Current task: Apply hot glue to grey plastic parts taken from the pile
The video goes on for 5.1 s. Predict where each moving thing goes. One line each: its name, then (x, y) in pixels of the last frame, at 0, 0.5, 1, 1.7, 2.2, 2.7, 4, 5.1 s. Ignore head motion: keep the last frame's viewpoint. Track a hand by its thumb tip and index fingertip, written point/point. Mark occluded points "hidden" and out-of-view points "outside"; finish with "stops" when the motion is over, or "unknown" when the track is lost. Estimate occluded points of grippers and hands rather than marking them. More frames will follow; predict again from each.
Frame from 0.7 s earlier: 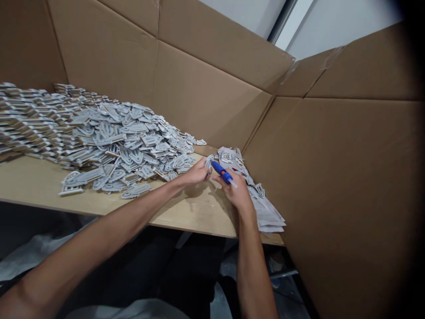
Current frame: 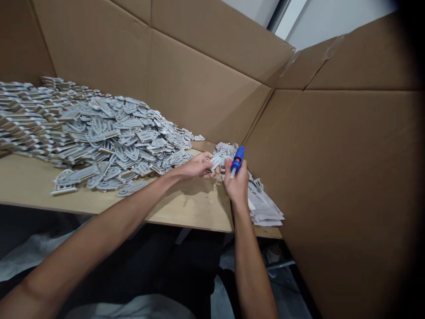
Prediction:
blue hot glue gun: (238, 159) (255, 159) (258, 159) (258, 162) (238, 167) (234, 167) (233, 167) (223, 165)
grey arched plastic part: (217, 162) (223, 171) (220, 175) (214, 164) stops
left hand: (217, 167)/(216, 162) (222, 173)/(220, 171) (223, 177)/(218, 174) (216, 166)/(212, 167) (212, 160)/(210, 161) (213, 163)/(212, 164) stops
right hand: (228, 161)/(231, 163) (245, 158)/(238, 168) (247, 158)/(236, 167) (251, 165)/(242, 170) (234, 169)/(232, 177) (228, 170)/(228, 178) (226, 170)/(226, 179) (222, 171)/(225, 172)

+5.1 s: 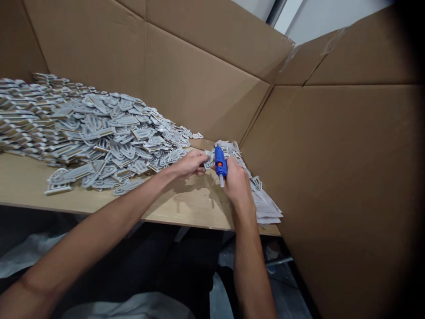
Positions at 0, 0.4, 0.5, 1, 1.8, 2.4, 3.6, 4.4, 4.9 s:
blue hot glue gun: (220, 162) (244, 156) (246, 155) (243, 158) (245, 158) (254, 159) (267, 162) (261, 167) (258, 167)
grey arched plastic part: (209, 159) (213, 173) (213, 180) (216, 179) (216, 187) hidden hidden hidden hidden
left hand: (212, 159)/(208, 164) (219, 172)/(216, 177) (219, 178)/(215, 182) (222, 177)/(211, 182) (221, 184)/(205, 191) (173, 147)/(175, 149) (213, 179)/(212, 172) (215, 189)/(217, 186) (211, 190)/(211, 187)
right hand: (219, 169)/(222, 169) (235, 156)/(228, 157) (237, 155)/(228, 157) (233, 158)/(230, 166) (240, 158)/(233, 167) (247, 159)/(242, 166) (266, 161)/(254, 172) (248, 167)/(249, 171) (245, 167)/(246, 171)

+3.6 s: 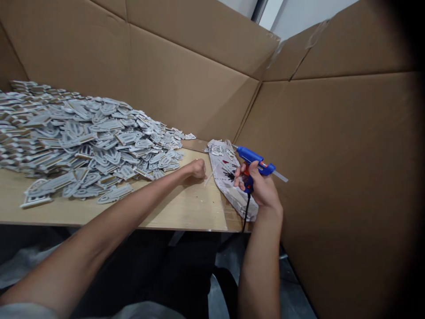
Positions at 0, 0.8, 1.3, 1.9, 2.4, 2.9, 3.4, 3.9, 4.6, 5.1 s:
blue hot glue gun: (254, 160) (251, 165) (248, 165) (265, 163) (271, 165) (256, 163) (240, 161) stops
grey arched plastic part: hidden hidden hidden (233, 168) (232, 165) (216, 170) (203, 154) (197, 141) (217, 159) (217, 159)
left hand: (206, 180)/(204, 173) (207, 190)/(209, 187) (203, 191)/(203, 189) (231, 162)/(229, 165) (230, 169)/(228, 164) (215, 168)/(211, 165) (206, 155)/(201, 151) (200, 142)/(200, 137) (219, 167)/(222, 155) (222, 162)/(220, 157)
right hand: (253, 160)/(243, 171) (237, 166)/(240, 170) (235, 166)/(237, 170) (248, 164)/(253, 162) (255, 164)/(257, 163) (241, 164)/(243, 164) (228, 161)/(229, 165) (225, 160)/(226, 163) (226, 160)/(228, 164) (225, 161)/(229, 164)

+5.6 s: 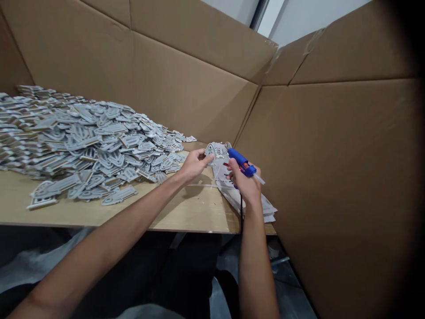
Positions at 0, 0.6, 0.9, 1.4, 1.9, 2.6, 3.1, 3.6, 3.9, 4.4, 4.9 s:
blue hot glue gun: (242, 162) (235, 168) (235, 167) (235, 167) (234, 167) (229, 168) (222, 167) (239, 159) (251, 159) (246, 161) (246, 163)
grey arched plastic part: (210, 153) (213, 157) (213, 158) (213, 158) (213, 158) (211, 158) (209, 157) (216, 168) (216, 181) (219, 183) (215, 167)
left hand: (218, 155)/(216, 157) (216, 166)/(221, 159) (218, 166)/(222, 159) (216, 167)/(222, 160) (215, 167)/(221, 161) (216, 163)/(221, 160) (216, 160)/(213, 162) (219, 171)/(215, 173) (217, 185)/(213, 186) (218, 187)/(213, 188) (218, 171)/(218, 169)
right hand: (230, 161)/(230, 166) (225, 169)/(227, 177) (225, 169)/(228, 178) (224, 169)/(229, 179) (223, 169)/(228, 179) (218, 171)/(224, 177) (213, 170)/(220, 176) (229, 158)/(227, 160) (242, 156)/(231, 164) (236, 157)/(230, 168) (237, 160)/(232, 168)

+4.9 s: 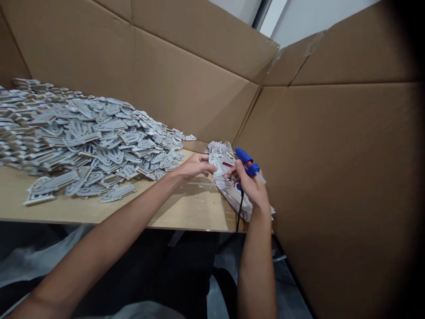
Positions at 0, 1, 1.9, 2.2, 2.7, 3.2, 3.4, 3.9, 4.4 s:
blue hot glue gun: (246, 162) (232, 165) (233, 165) (232, 165) (232, 165) (231, 165) (230, 164) (224, 166) (233, 157)
grey arched plastic part: (215, 166) (210, 160) (210, 161) (209, 160) (209, 160) (209, 160) (208, 160) (208, 160) (211, 162)
left hand: (218, 170)/(218, 168) (212, 157)/(205, 159) (214, 157)/(207, 159) (213, 158)/(207, 159) (214, 158)/(206, 158) (213, 157)/(207, 159) (213, 157)/(207, 159) (212, 156)/(207, 159) (214, 159)/(210, 161)
right hand: (237, 159)/(232, 168) (222, 169)/(226, 177) (222, 169)/(228, 179) (222, 170)/(227, 179) (222, 170)/(227, 179) (221, 170)/(228, 180) (220, 170)/(225, 178) (214, 171)/(222, 177) (224, 161)/(228, 165)

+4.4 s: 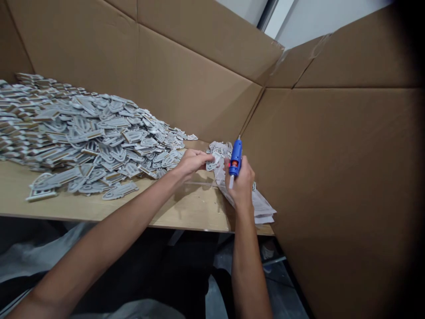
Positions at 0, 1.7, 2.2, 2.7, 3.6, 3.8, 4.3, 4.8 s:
blue hot glue gun: (236, 158) (260, 165) (268, 167) (278, 205) (265, 222) (264, 223) (253, 228) (262, 231)
grey arched plastic part: (213, 162) (147, 98) hidden hidden hidden hidden hidden hidden
left hand: (217, 159)/(213, 161) (148, 98)/(141, 100) (157, 90)/(145, 102) unknown
right hand: (226, 161)/(230, 166) (250, 164)/(241, 174) (265, 164)/(252, 174) (275, 199)/(266, 212) (267, 215)/(256, 230) (265, 216)/(254, 231) (245, 231)/(250, 236) (255, 226)/(248, 242)

